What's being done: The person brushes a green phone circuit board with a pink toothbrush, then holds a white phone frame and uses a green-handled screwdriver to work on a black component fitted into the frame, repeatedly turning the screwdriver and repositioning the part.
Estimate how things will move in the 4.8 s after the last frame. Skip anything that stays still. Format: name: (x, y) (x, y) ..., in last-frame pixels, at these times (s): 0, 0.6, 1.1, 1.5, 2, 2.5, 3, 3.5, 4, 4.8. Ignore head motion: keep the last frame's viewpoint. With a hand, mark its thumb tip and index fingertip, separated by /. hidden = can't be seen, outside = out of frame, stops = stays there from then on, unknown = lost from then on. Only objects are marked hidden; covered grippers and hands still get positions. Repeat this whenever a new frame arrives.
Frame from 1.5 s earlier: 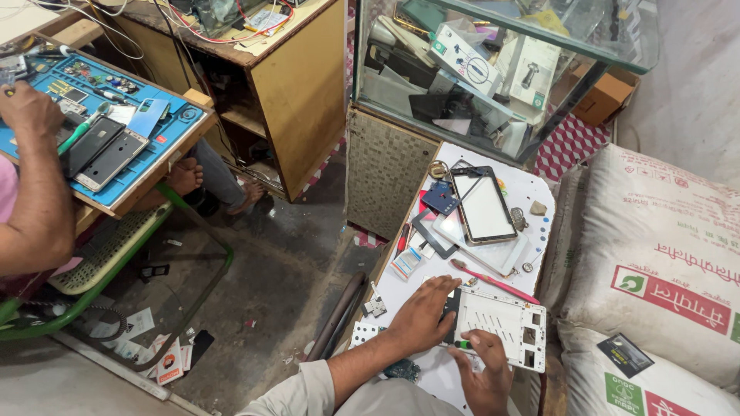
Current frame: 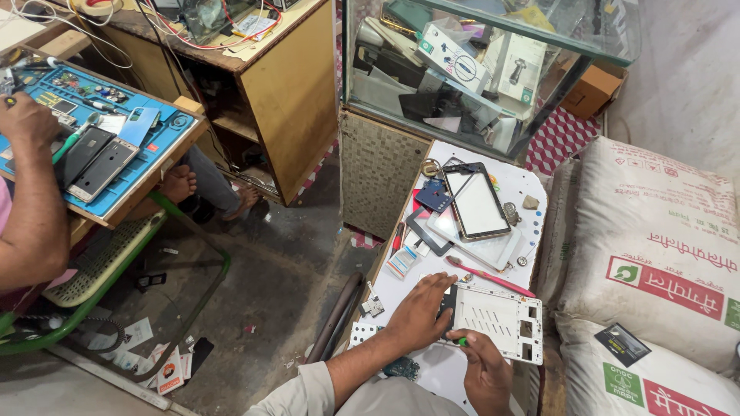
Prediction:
green-handled screwdriver: (462, 341) (464, 340) (461, 345) (459, 347) (457, 350) (469, 352) (482, 346) (490, 349) (482, 358) (481, 359)
left hand: (449, 313)/(452, 276) (448, 312)/(452, 277) (446, 314)/(451, 278) (447, 317)/(454, 280) (447, 320)/(453, 303) (448, 326)/(455, 308) (449, 327)/(455, 310) stops
right hand: (464, 345)/(471, 333) (463, 346)/(473, 328) (460, 348)/(468, 338) (451, 348)/(463, 338) (454, 352)/(466, 346) (459, 354)/(480, 339) (475, 349)/(497, 330) (484, 352)/(516, 337) (475, 363)/(503, 350) (475, 363)/(504, 353)

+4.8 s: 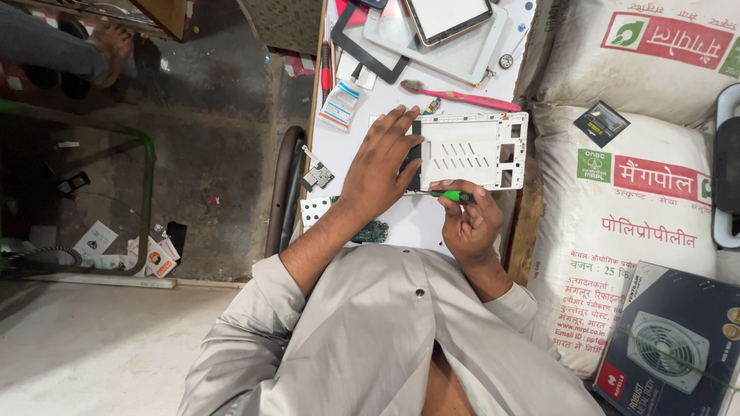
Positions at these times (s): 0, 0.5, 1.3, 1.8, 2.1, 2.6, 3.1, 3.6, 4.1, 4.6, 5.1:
green-handled screwdriver: (452, 195) (446, 199) (425, 202) (431, 200) (432, 197) (428, 194) (431, 189) (430, 182) (429, 184) (432, 182) (435, 180)
right hand: (445, 197)/(478, 187) (438, 201)/(469, 186) (425, 210)/(432, 202) (430, 208)/(439, 198) (433, 197)/(442, 190) (430, 194)/(435, 185) (422, 192)/(438, 177) (427, 185)/(437, 170) (414, 188)/(435, 170) (415, 188)/(440, 164) (421, 184)/(449, 164)

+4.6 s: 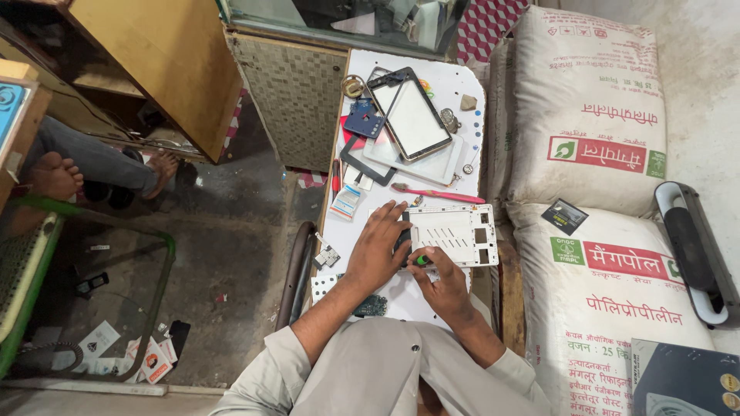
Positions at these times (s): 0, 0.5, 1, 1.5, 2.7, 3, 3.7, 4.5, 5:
green-handled screwdriver: (422, 261) (424, 260) (426, 260) (434, 266) (444, 252) (441, 255) (443, 249) (442, 240) (442, 239)
left hand: (408, 243)/(409, 226) (407, 242)/(408, 226) (407, 242)/(408, 225) (407, 248)/(407, 231) (398, 279)/(404, 269) (398, 281)/(401, 273) (402, 282)/(404, 276) (400, 272)/(401, 268) (398, 269)/(398, 266)
right hand: (409, 268)/(427, 245) (414, 265)/(434, 245) (415, 264)/(434, 246) (423, 269)/(449, 249) (435, 257)/(465, 230) (429, 260)/(460, 231) (428, 254)/(460, 225) (429, 248)/(459, 219) (429, 247)/(457, 217)

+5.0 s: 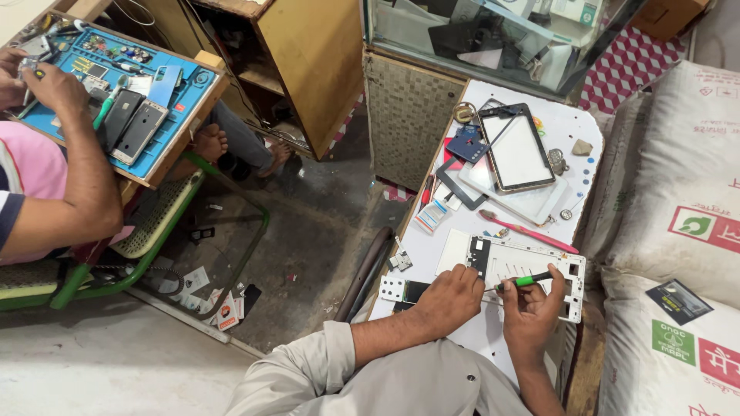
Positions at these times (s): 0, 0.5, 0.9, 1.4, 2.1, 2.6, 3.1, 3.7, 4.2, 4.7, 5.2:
green-handled screwdriver: (524, 281) (524, 279) (526, 290) (524, 292) (522, 293) (523, 294) (542, 277) (517, 240) (521, 258) (523, 267) (518, 267)
left hand: (469, 298)/(470, 294) (475, 292)/(470, 290) (460, 256)/(456, 250) (472, 222)/(471, 220) (463, 223)/(470, 222) (462, 221)/(464, 218) (474, 298)/(472, 250) (481, 310)/(473, 249) stops
right hand: (507, 285)/(547, 264) (507, 283)/(547, 261) (510, 291)/(557, 272) (507, 292)/(553, 273) (507, 295)/(551, 276) (507, 298)/(551, 278) (526, 281)/(577, 268) (506, 237)/(545, 221) (510, 261)/(546, 246) (512, 269)/(547, 256) (509, 269)/(539, 257)

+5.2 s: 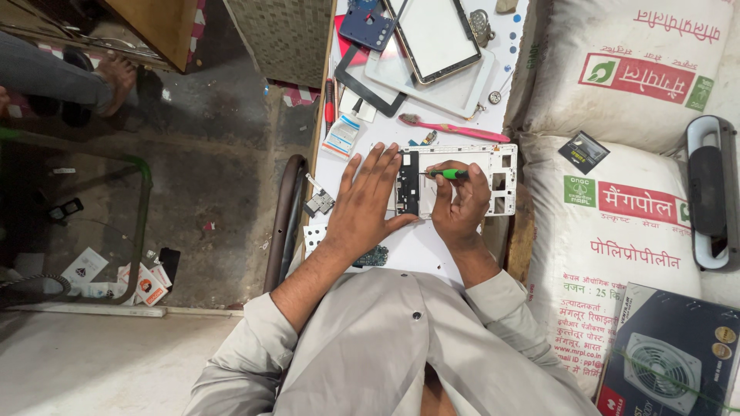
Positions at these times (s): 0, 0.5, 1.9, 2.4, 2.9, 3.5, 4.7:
green-handled screwdriver: (450, 173) (447, 174) (432, 170) stops
right hand: (439, 174)/(472, 159) (438, 174)/(468, 160) (423, 176)/(438, 154) (434, 170)/(444, 151) (425, 173)/(446, 156) (435, 175)/(439, 161) (428, 179)/(444, 157)

